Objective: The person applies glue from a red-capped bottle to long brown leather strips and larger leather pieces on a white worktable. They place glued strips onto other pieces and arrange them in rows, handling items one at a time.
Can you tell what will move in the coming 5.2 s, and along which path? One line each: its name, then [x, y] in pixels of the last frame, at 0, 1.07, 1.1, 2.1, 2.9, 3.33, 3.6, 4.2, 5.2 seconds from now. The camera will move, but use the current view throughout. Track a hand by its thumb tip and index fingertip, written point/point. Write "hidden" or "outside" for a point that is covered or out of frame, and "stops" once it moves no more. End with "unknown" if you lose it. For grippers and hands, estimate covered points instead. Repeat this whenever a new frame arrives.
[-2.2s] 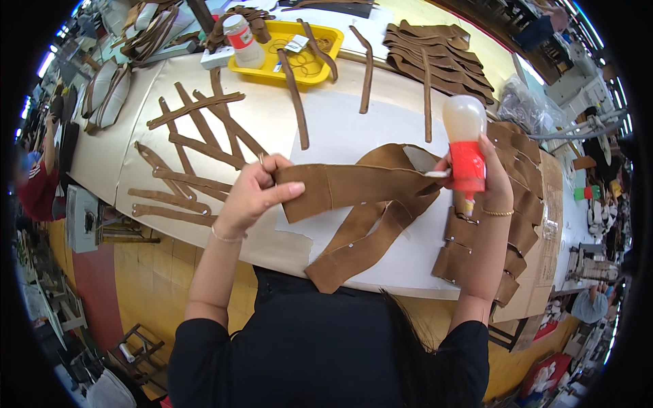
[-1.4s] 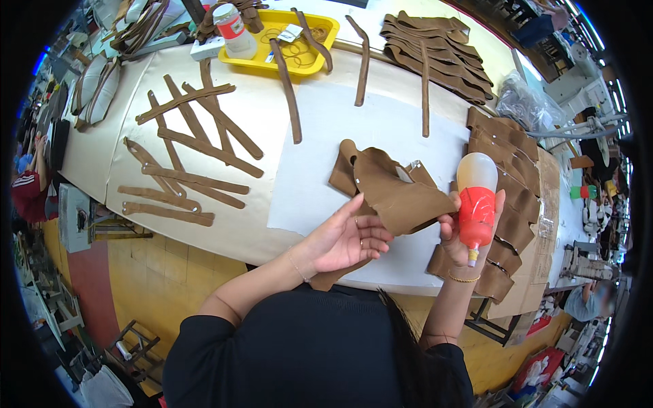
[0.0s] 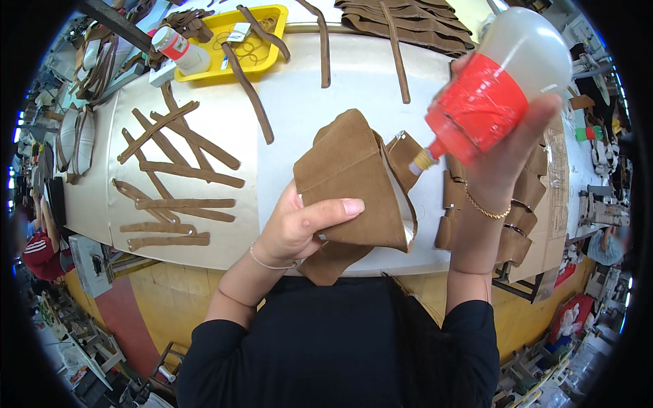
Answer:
glue bottle with red cap and red tape: [495, 87] [456, 88] [456, 88] [448, 79] [446, 77] [446, 79] [457, 67] [445, 85] [434, 103]
wide stitched brown leather piece: [349, 184] [357, 188] [357, 188] [355, 181] [356, 181] [355, 178] [356, 174] [355, 171] [351, 163]
left hand: [354, 205]/[363, 156] [366, 210]/[371, 169] [366, 210]/[371, 170] [361, 203]/[368, 161] [364, 201]/[370, 162] [364, 198]/[369, 155] [361, 196]/[367, 153] [360, 187]/[367, 149] [352, 181]/[362, 141]
right hand: [561, 110]/[482, 48] [506, 109]/[452, 41] [506, 109]/[451, 42] [493, 90]/[440, 38] [492, 80]/[436, 37] [494, 82]/[436, 37] [512, 73]/[441, 30] [508, 74]/[440, 37] [475, 95]/[414, 78]

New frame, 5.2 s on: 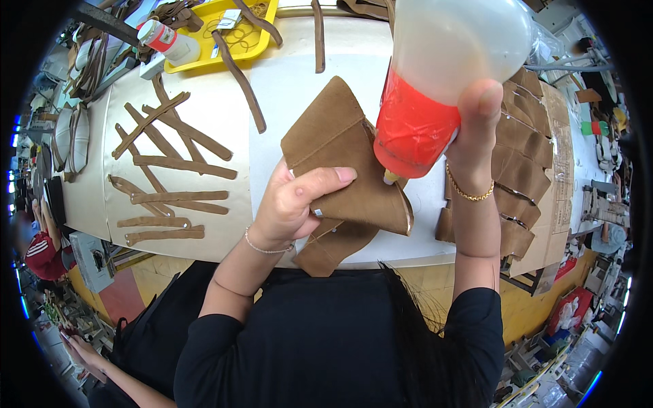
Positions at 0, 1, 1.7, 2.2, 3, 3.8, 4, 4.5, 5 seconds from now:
glue bottle with red cap and red tape: [434, 90] [501, 36] [506, 43] [477, 22] [427, 30] [555, 73] [578, 85] [587, 96] [476, 23]
wide stitched brown leather piece: [342, 155] [356, 149] [333, 170] [332, 134] [334, 155] [275, 77] [279, 14] [311, 126] [340, 184]
left hand: [343, 175]/[355, 130] [384, 191]/[380, 145] [351, 217]/[341, 132] [359, 179]/[352, 127] [362, 212]/[361, 137] [324, 150]/[312, 80] [286, 57]/[288, 1] [301, 157]/[328, 114] [305, 177]/[354, 171]
right hand: [483, 82]/[411, 61] [579, 85]/outside unknown

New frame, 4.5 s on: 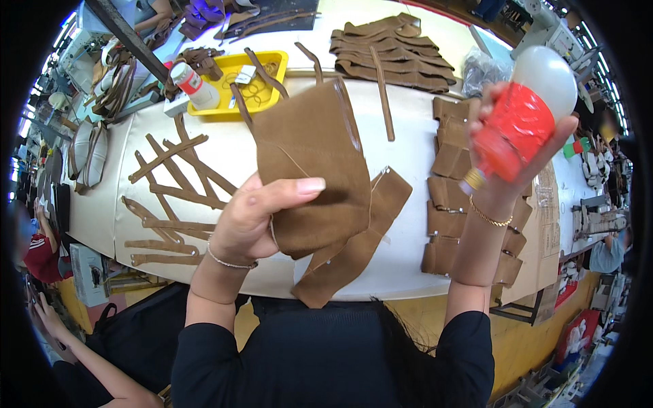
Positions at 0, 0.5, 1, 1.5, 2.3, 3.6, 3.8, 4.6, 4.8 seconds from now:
glue bottle with red cap and red tape: [525, 112] [428, 80] [413, 103] [415, 137] [427, 96] [424, 149] [400, 151] [393, 143] [441, 106]
wide stitched brown leather piece: [311, 163] [331, 211] [331, 207] [331, 207] hidden [273, 144] [268, 130] [278, 149] [288, 175]
left hand: [304, 182]/[323, 157] [306, 205]/[343, 203] [308, 200]/[343, 197] [304, 197]/[338, 194] unknown
right hand: [575, 130]/[498, 82] [481, 67]/[426, 35] [467, 82]/[414, 51] [460, 139]/[415, 86] [492, 85]/[438, 47] [486, 115]/[364, 108] [456, 117]/[348, 131] [459, 105]/[362, 146] [506, 103]/[406, 88]

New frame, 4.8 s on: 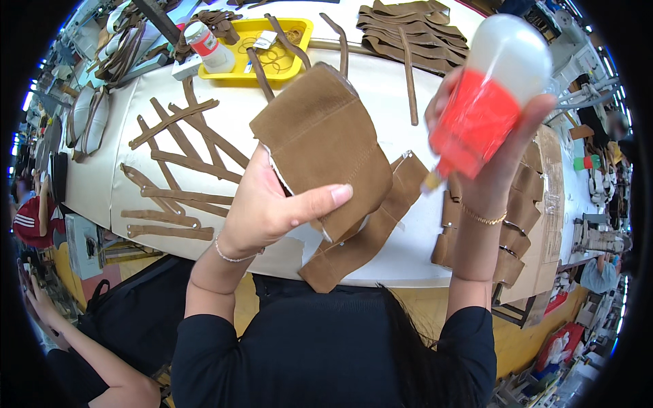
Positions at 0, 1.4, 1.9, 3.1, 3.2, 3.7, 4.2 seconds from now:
glue bottle with red cap and red tape: [489, 99] [460, 77] [468, 82] [519, 78] [522, 67] [484, 40] [475, 74]
wide stitched brown leather piece: [321, 148] [342, 183] [339, 180] [319, 139] [328, 148] [331, 171] [325, 173]
left hand: [348, 192]/[331, 122] [365, 231]/[352, 149] [361, 230]/[343, 147] [341, 174]/[335, 120] [358, 197]/[348, 138] [357, 242]/[350, 160] [354, 242]/[346, 160]
right hand: [552, 111]/[453, 74] [532, 80]/[478, 28] [566, 116]/[494, 29] [582, 114]/[491, 44] [591, 105]/[497, 26] [582, 61]/outside [576, 92]/[505, 22]

